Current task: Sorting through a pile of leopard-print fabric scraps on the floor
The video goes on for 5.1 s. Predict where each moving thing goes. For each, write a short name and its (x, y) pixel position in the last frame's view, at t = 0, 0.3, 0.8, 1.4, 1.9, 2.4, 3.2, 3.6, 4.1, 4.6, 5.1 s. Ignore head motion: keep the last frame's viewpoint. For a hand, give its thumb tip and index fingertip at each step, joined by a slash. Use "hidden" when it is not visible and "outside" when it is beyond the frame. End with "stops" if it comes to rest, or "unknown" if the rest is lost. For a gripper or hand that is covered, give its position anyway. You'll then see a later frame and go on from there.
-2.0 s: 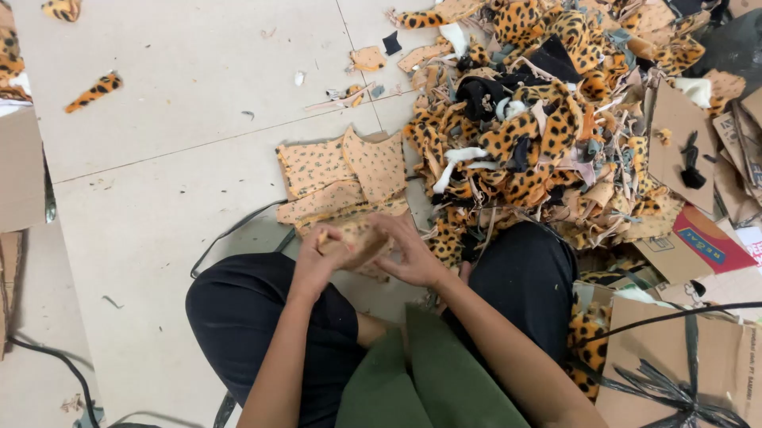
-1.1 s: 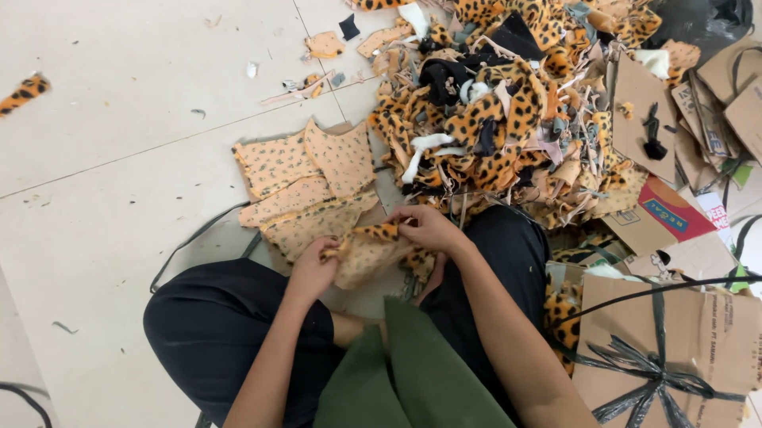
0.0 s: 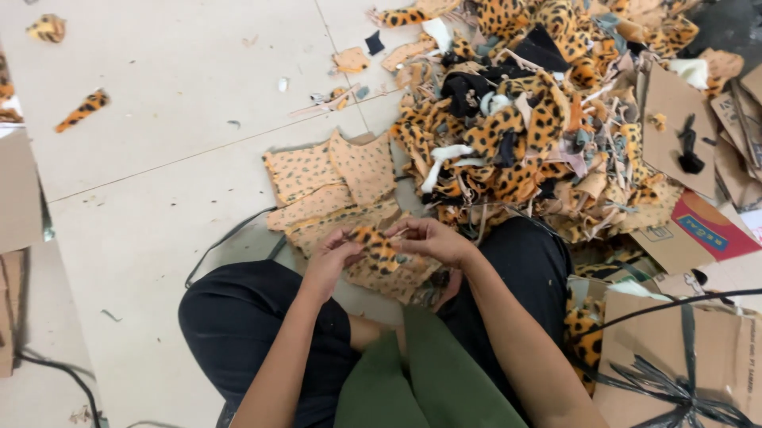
notched leopard-print fabric piece: (376, 247) (371, 268) (374, 262) (339, 216) (333, 203) (331, 201) (349, 199) (348, 200) (336, 201) (326, 202) (338, 199)
left hand: (362, 243)/(363, 235) (344, 251)/(352, 261) (366, 260)/(369, 252) (314, 215)/(306, 210) (310, 207)/(297, 206) (302, 204)/(296, 202) (328, 212)/(325, 203) (319, 206)/(311, 197) (309, 210)/(300, 211) (309, 205)/(295, 205) (294, 221)/(289, 220)
right hand: (392, 247)/(387, 238) (391, 252)/(386, 247) (380, 267)/(373, 243) (363, 195)/(371, 185) (356, 187)/(363, 178) (353, 183)/(365, 172) (374, 149)/(374, 151) (366, 142)/(362, 126) (359, 181)/(369, 183) (337, 195)/(340, 162) (352, 219)/(365, 199)

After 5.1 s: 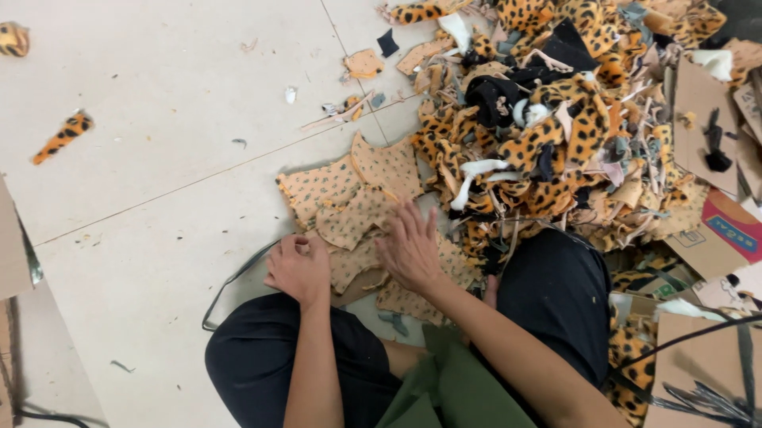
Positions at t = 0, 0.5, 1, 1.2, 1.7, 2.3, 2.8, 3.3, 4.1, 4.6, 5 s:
long leopard-print fabric strip: hidden hidden hidden hidden hidden (435, 184) (458, 198) (427, 241) (377, 255) (372, 251) (371, 253)
left hand: (310, 246)/(305, 246) (322, 257)/(297, 255) (359, 274)/(360, 258) (357, 273)/(358, 257) (432, 274)/(408, 260) (448, 178)/(433, 180) (477, 216)/(469, 202) (434, 246)/(422, 226) (360, 277)/(357, 273) (354, 286)/(340, 282) (333, 294)/(332, 292)
right hand: (373, 241)/(385, 218) (386, 253)/(400, 229) (381, 279)/(388, 239) (382, 275)/(385, 237) (483, 210)/(484, 200) (483, 197)/(471, 182) (527, 200)/(517, 224) (454, 217)/(440, 214) (407, 269)/(403, 235) (410, 261)/(415, 235) (411, 263)/(416, 256)

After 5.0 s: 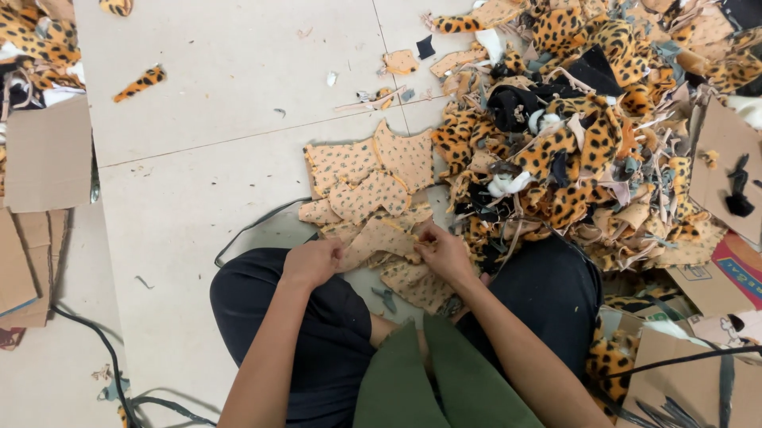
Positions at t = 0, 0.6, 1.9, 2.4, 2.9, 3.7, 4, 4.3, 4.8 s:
long leopard-print fabric strip: (380, 238) (380, 235) (344, 248) stops
small leopard-print fabric scrap: hidden hidden (505, 228) (481, 204) (450, 225) (425, 244) (412, 253) (417, 229) (420, 217)
left hand: (336, 261)/(336, 260) (345, 244)/(345, 243) (481, 221)/(482, 222) (474, 230)/(464, 208) (437, 225)/(435, 215) (408, 248)/(392, 227) (388, 241)/(388, 240) (401, 208)/(417, 200) (401, 199)/(406, 199)
right hand: (413, 247)/(419, 242) (404, 245)/(403, 233) (505, 195)/(496, 199) (472, 230)/(475, 205) (462, 231)/(466, 217) (444, 242)/(439, 230) (427, 265)/(427, 257) (427, 243)/(422, 231) (427, 239)/(424, 233)

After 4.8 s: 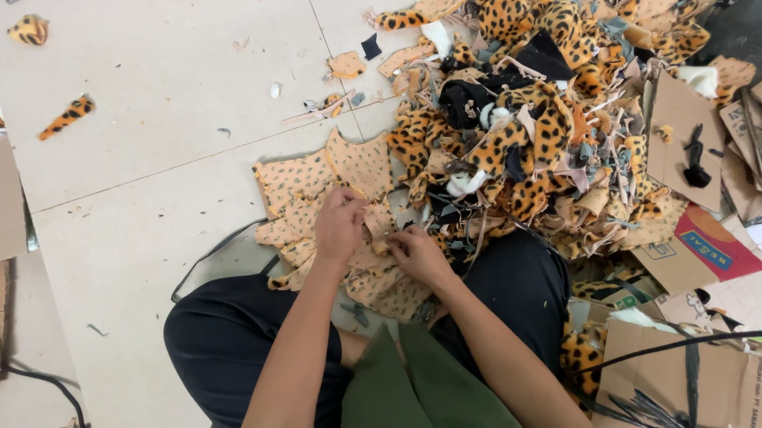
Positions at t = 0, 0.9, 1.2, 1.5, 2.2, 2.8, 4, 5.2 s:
small leopard-print fabric scrap: (377, 226) (394, 228) (388, 224) stops
bunch of grey, white and orange scraps: hidden hidden hidden (498, 149) (493, 177) (481, 172) (373, 210) (327, 180)
left hand: (361, 207)/(367, 206) (385, 230)/(386, 218) (474, 174)/(468, 160) (494, 160)/(496, 143) (499, 170)/(444, 140) (475, 181)/(472, 172) (361, 220)/(365, 206) (328, 197)/(320, 157)
right hand: (392, 245)/(389, 238) (395, 221)/(389, 211) (511, 170)/(539, 149) (518, 169)/(526, 139) (558, 188)/(599, 171) (537, 178)/(535, 152) (365, 281)/(418, 187) (334, 203)/(320, 141)

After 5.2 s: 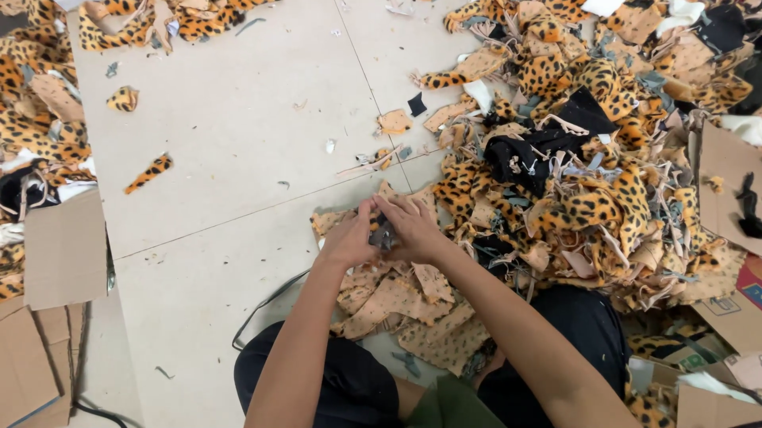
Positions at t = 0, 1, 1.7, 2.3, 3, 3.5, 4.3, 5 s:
bunch of grey, white and orange scraps: (379, 234) (369, 237) (364, 238) (362, 239) (367, 242) (368, 236) (369, 234) (378, 233)
left hand: (380, 250)/(372, 212) (386, 245)/(372, 214) (337, 261)/(334, 243) (342, 247)/(335, 232) (360, 222)/(357, 215) (374, 249)/(373, 230) (378, 254)/(373, 239) (380, 237)/(373, 217)
right hand: (384, 255)/(372, 198) (375, 253)/(371, 219) (370, 258)/(371, 220) (371, 258)/(372, 220) (370, 260)/(372, 221) (372, 264)/(374, 222) (375, 259)/(381, 228) (377, 259)/(378, 224)

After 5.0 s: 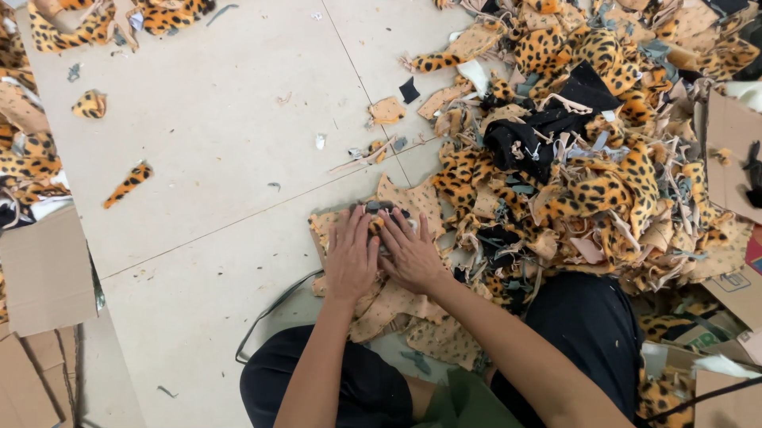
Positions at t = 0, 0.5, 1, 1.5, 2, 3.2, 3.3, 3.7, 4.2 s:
tied cardboard bundle: (730, 403) (730, 403) (730, 403) outside outside outside stops
crumpled orange leopard-print scrap: hidden hidden hidden hidden hidden (582, 167) (571, 163) (588, 176) (512, 255)
left hand: (378, 236)/(370, 215) (381, 248)/(365, 218) (462, 261)/(464, 247) outside/(656, 377) outside/(707, 376) (619, 162)/(554, 172) (592, 165)/(534, 153) (604, 172)/(571, 158) (513, 254)/(497, 236)
right hand: (377, 258)/(375, 222) (378, 263)/(374, 219) (548, 309)/(548, 286) outside outside/(741, 407) (571, 248)/(576, 242) (560, 252)/(572, 241) (588, 242)/(613, 222) (520, 272)/(530, 264)

